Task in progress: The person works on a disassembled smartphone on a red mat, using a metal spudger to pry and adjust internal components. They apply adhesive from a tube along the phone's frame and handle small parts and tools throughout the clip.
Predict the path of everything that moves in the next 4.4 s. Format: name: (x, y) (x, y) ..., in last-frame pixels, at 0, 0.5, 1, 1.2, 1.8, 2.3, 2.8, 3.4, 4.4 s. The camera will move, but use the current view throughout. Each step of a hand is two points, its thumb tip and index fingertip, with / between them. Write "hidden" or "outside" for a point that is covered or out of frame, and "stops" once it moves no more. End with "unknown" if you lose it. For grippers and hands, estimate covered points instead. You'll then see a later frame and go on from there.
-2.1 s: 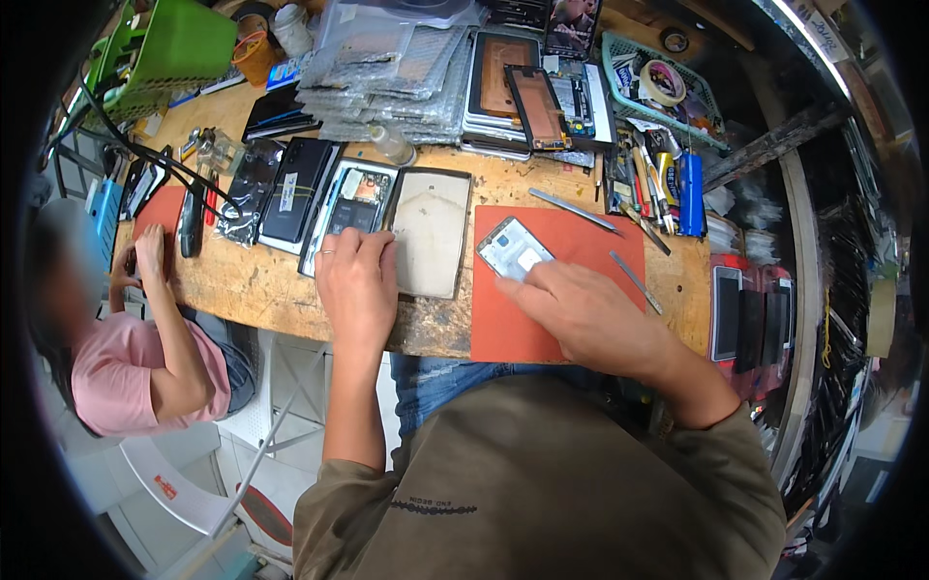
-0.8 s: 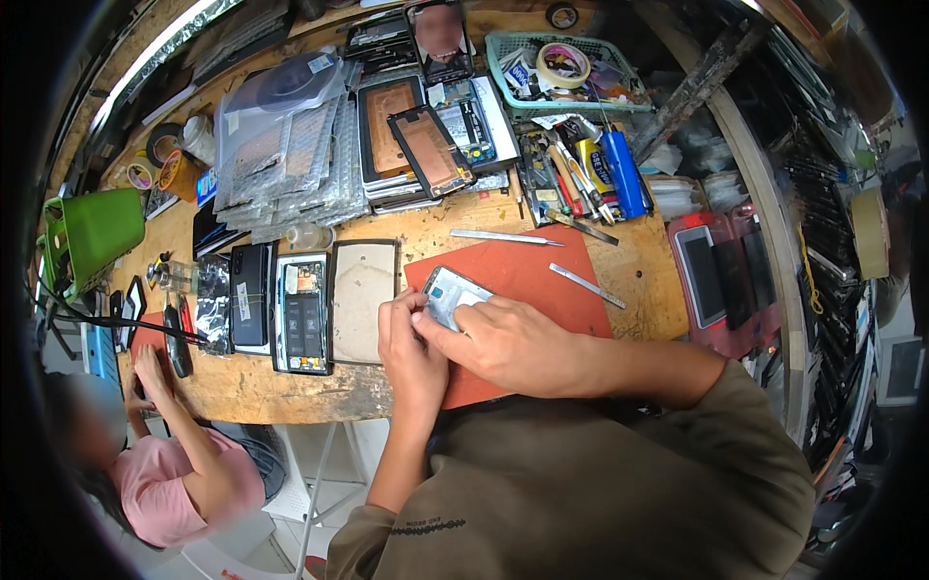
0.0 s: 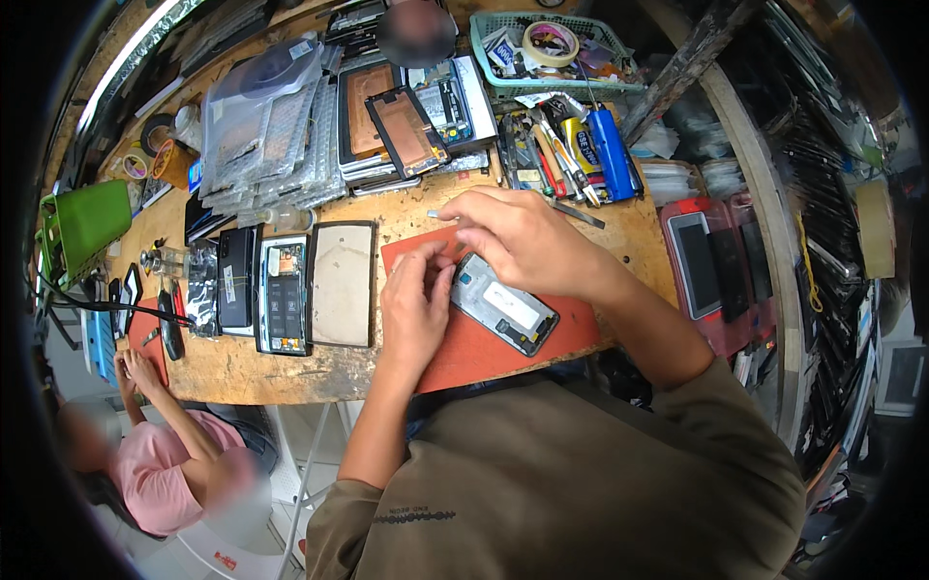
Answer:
left hand: (445, 271)/(439, 248) (440, 260)/(430, 230) (439, 256)/(430, 226) (442, 255)/(431, 223) (451, 262)/(450, 244) (351, 271)/(346, 266) (317, 288)/(314, 285) (358, 285)/(355, 286) (453, 268)/(442, 231)
right hand: (468, 235)/(455, 219) (468, 231)/(449, 212) (470, 232)/(460, 215) (471, 228)/(464, 211) (479, 247)/(456, 242) (487, 239)/(477, 232) (478, 243)/(463, 239) (485, 247)/(465, 232) (480, 230)/(466, 222)

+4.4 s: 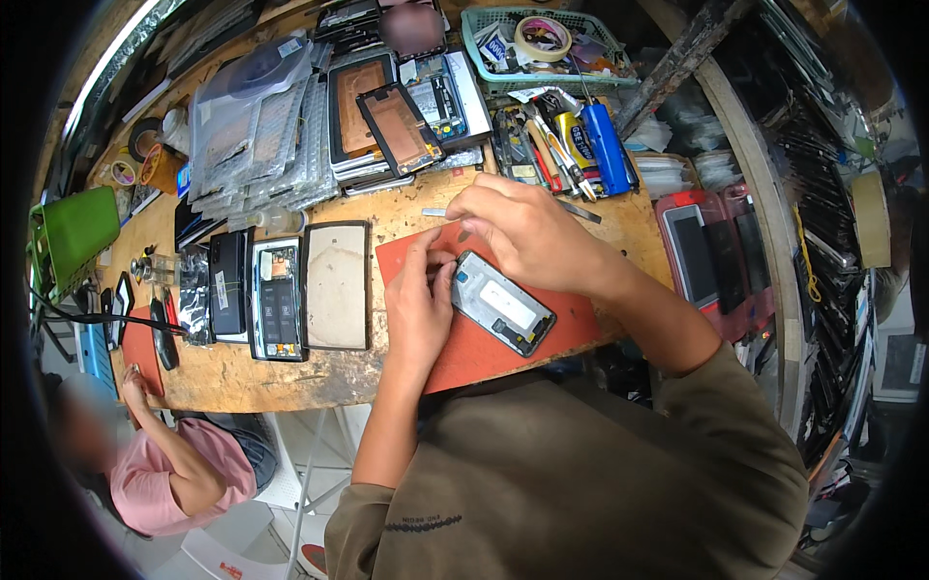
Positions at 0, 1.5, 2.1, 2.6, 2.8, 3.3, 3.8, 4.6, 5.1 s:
left hand: (449, 267)/(437, 229) (436, 278)/(445, 234) (321, 302)/(318, 298) (313, 325)/(308, 324) (313, 317)/(308, 317) (336, 304)/(330, 303) (434, 281)/(422, 250) (463, 285)/(457, 246) (448, 292)/(457, 243)
right hand: (477, 228)/(463, 219) (480, 266)/(444, 258) (470, 263)/(475, 249) (486, 258)/(465, 248) (480, 250)/(461, 240) (480, 256)/(437, 235) (464, 261)/(435, 248) (494, 276)/(467, 270) (494, 276)/(461, 271)

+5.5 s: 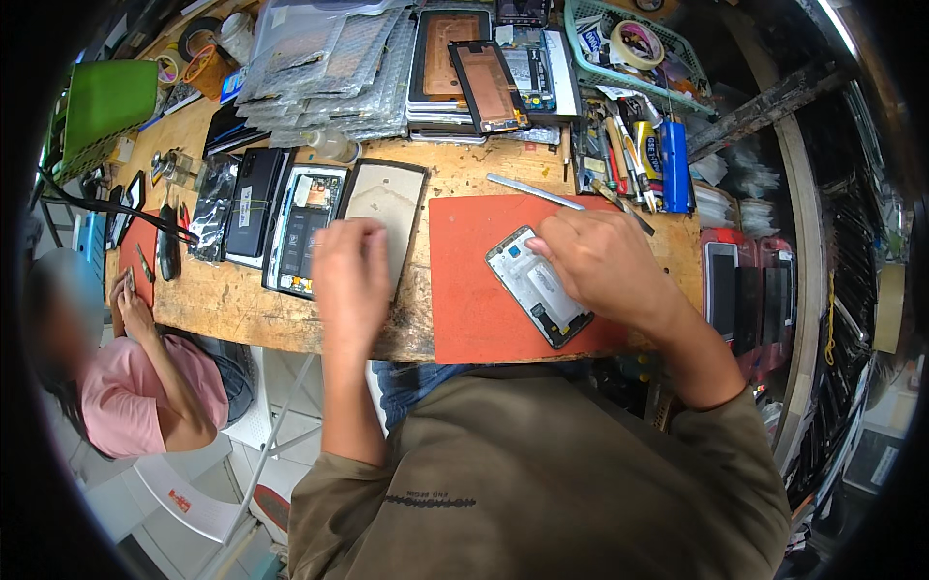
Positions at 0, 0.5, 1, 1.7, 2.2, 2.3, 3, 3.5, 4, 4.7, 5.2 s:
left hand: (381, 235)/(378, 229) (355, 226)/(351, 223) (453, 263)/(449, 253) (470, 255)/(469, 225) (466, 255)/(465, 225) (468, 257)/(466, 224) (453, 275)/(471, 245) (343, 256)/(338, 249) (373, 228)/(367, 229) (522, 339)/(532, 329) (507, 315)/(508, 308)
right hand: (561, 254)/(532, 230) (545, 251)/(542, 249) (550, 252)/(536, 234) (516, 246)/(483, 207) (510, 243)/(483, 216) (507, 248)/(479, 229) (495, 254)/(494, 243) (504, 257)/(499, 247) (498, 262)/(496, 254) (491, 264)/(479, 240) (494, 251)/(475, 222)

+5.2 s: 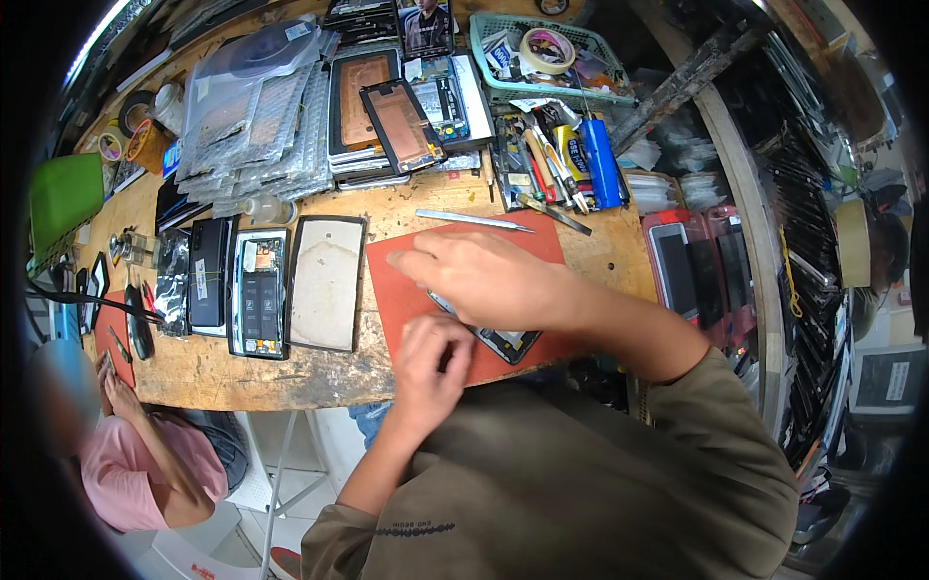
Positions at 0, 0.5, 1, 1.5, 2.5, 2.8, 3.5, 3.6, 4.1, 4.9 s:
disassembled phone with silver back plate: (496, 333) (496, 333) (496, 333) (496, 333) (496, 333) (496, 333) (479, 322) (482, 322) (486, 311) (486, 311)
left hand: (461, 341)/(460, 334) (405, 303)/(394, 282) (415, 304)/(407, 283) (424, 321)/(428, 292) (325, 310)/(318, 311) (375, 308)/(368, 306) (424, 308)/(418, 289) (428, 307)/(424, 288) (440, 293)/(443, 261) (351, 292)/(347, 282)
right hand: (433, 284)/(410, 260) (428, 291)/(394, 264) (438, 294)/(426, 283) (457, 304)/(449, 297) (455, 302)/(449, 294) (447, 304)/(448, 295) (460, 293)/(444, 275) (460, 292)/(445, 275) (472, 273)/(447, 259) (493, 263)/(490, 253)

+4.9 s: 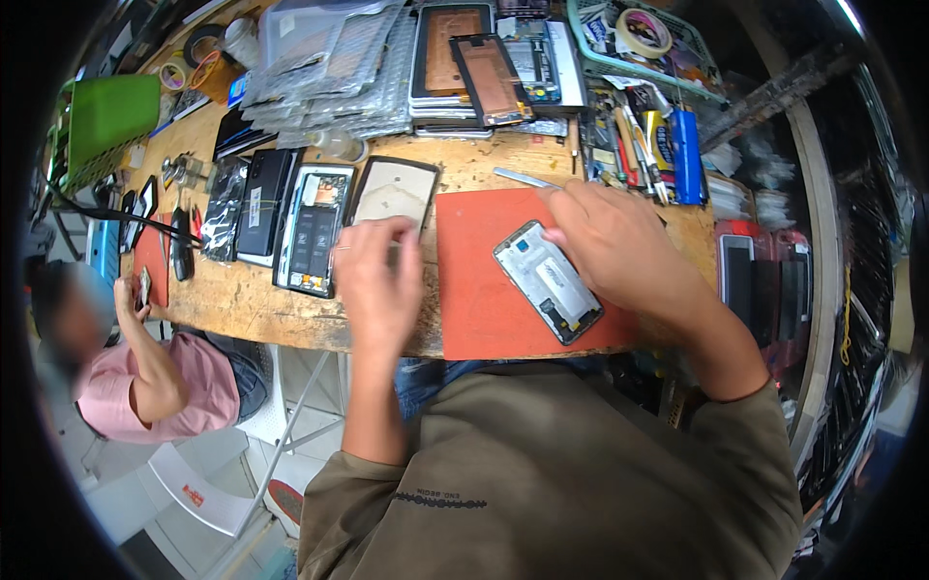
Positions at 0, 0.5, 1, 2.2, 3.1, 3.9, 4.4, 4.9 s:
left hand: (413, 241)/(410, 229) (346, 256)/(343, 252) (341, 245)/(339, 241) (530, 265)/(534, 240) (430, 223)/(427, 221) (441, 244)/(437, 240) (470, 257)/(472, 233) (507, 275)/(508, 246)
right hand: (566, 236)/(565, 225) (568, 235)/(552, 222) (564, 232)/(540, 210) (582, 253)/(567, 232) (573, 252)/(584, 250) (582, 253)/(576, 242) (574, 254)/(562, 229) (545, 267)/(528, 236)

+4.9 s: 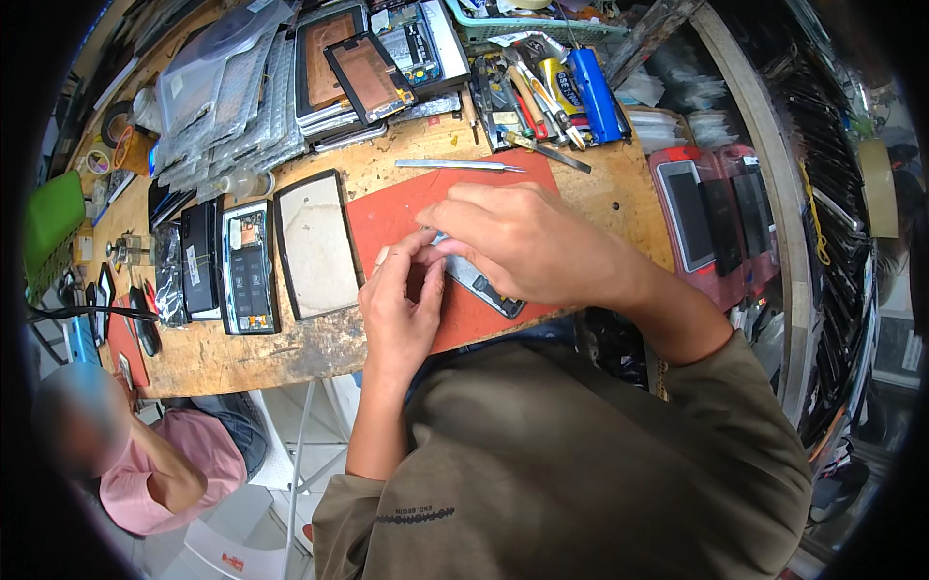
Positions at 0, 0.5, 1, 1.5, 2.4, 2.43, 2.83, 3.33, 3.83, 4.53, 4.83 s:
disassembled phone with silver back plate: (475, 278) (466, 261) (460, 246) (468, 258) (468, 258) (468, 259) (472, 261) stops
beige phone case with black rim: (316, 244) (316, 244) (316, 244) (316, 244) (314, 242) (312, 236) (310, 226) stops
left hand: (436, 264)/(427, 235) (442, 290)/(441, 258) (448, 289)/(450, 262) (298, 305)/(295, 301) (336, 319)/(333, 311) (334, 314)/(331, 306) (399, 301)/(390, 281) (447, 266)/(444, 243) (463, 269)/(477, 219) (468, 278)/(482, 236) (473, 277)/(482, 244)
right hand: (460, 246)/(432, 220) (479, 285)/(457, 276) (474, 288)/(458, 272) (487, 283)/(462, 265) (488, 270)/(443, 252) (488, 271)/(444, 254) (473, 271)/(429, 246) (494, 260)/(438, 231) (524, 250)/(481, 221) (516, 260)/(487, 238) (523, 257)/(496, 237)

